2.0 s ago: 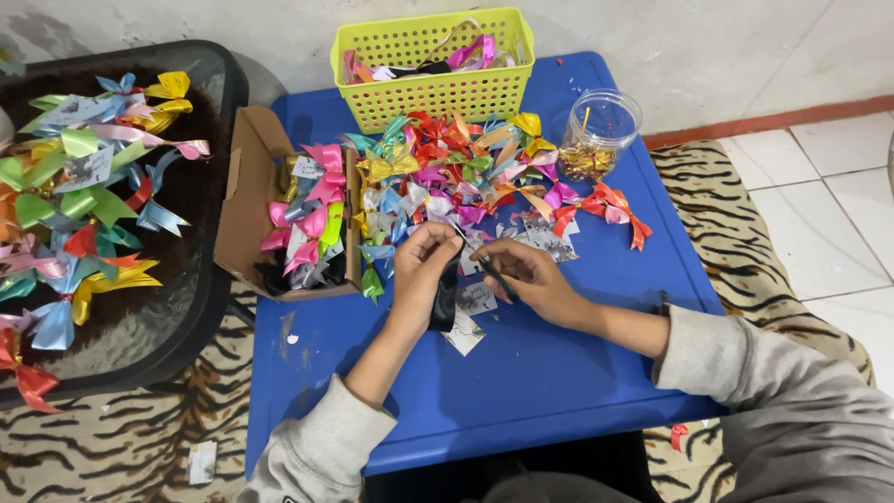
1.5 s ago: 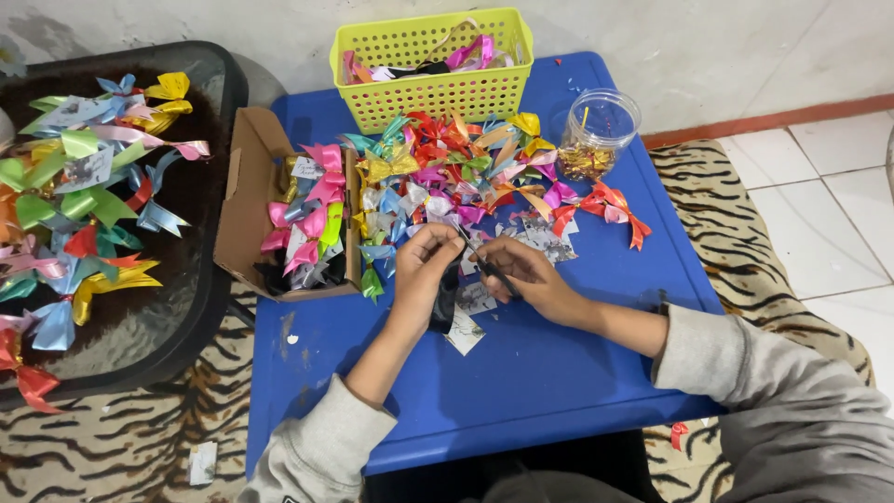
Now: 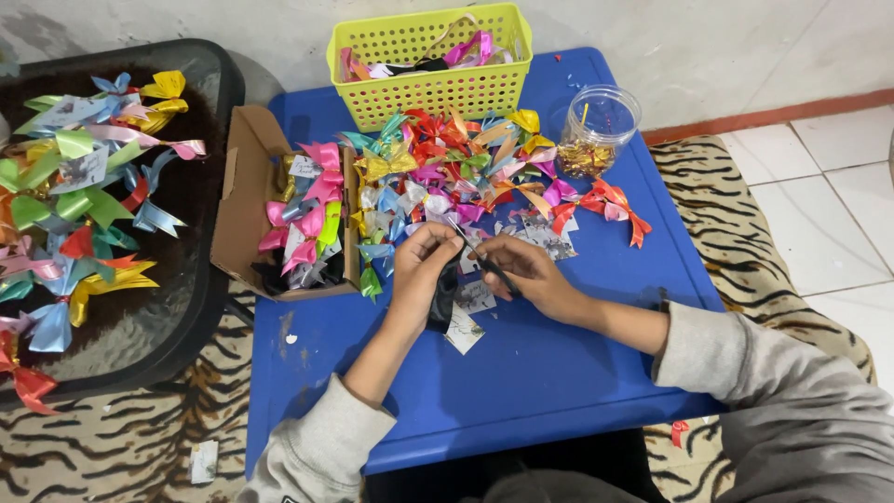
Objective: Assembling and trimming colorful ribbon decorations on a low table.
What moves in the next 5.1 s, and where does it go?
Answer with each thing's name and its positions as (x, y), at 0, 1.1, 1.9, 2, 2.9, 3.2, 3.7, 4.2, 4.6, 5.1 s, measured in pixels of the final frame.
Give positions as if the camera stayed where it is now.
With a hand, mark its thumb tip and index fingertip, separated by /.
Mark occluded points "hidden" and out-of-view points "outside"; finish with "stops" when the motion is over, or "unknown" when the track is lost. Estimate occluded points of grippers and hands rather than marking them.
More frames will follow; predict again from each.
right hand: (486, 276)/(477, 255) (488, 274)/(476, 257) (490, 271)/(476, 258) (489, 272)/(477, 258) (505, 267)/(477, 265) (504, 266)/(478, 264) (503, 266)/(480, 261) (496, 269)/(480, 259) (507, 259)/(481, 260) (504, 269)/(477, 264)

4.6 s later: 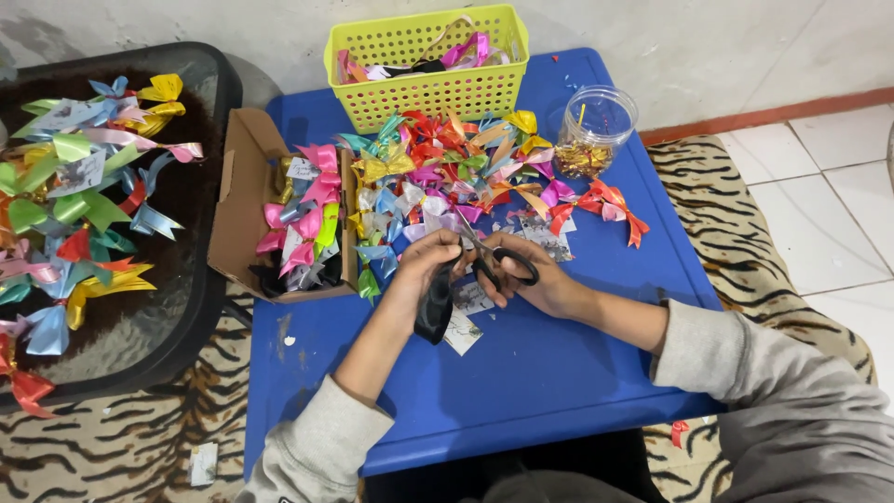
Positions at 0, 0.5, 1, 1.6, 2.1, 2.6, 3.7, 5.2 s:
black satin ribbon: (436, 302) (432, 303) (430, 304) (422, 298) (413, 298) (411, 297) (412, 297) (413, 306)
left hand: (455, 250)/(456, 248) (451, 248)/(454, 247) (449, 248)/(451, 248) (446, 253)/(449, 252) (442, 255)/(445, 258) (439, 255)/(443, 256) stops
right hand: (504, 259)/(479, 260) (502, 268)/(474, 264) (499, 266)/(476, 261) (491, 272)/(472, 268) (485, 277)/(472, 270) (485, 277)/(470, 268) (488, 270)/(472, 263) (493, 277)/(474, 267)

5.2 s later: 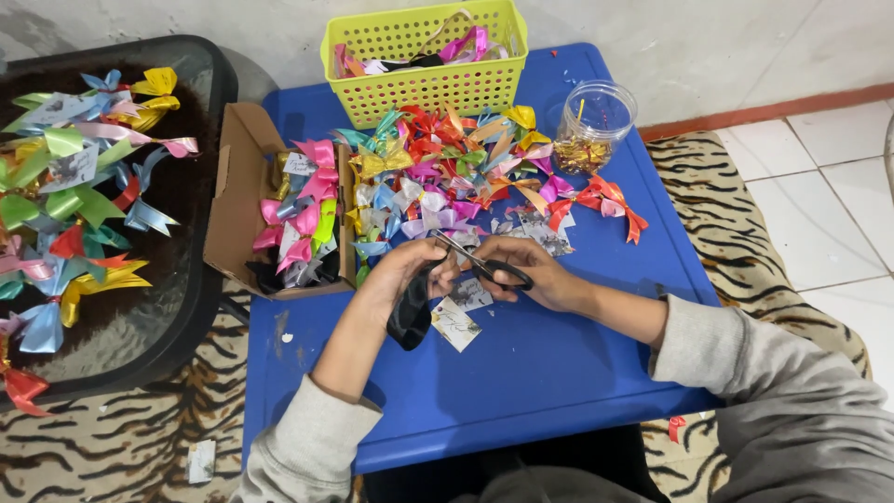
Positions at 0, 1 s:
black satin ribbon: (412, 305) (428, 272)
left hand: (442, 251)/(437, 253) (435, 231)/(431, 226)
right hand: (493, 275)/(473, 265) (483, 293)/(468, 256)

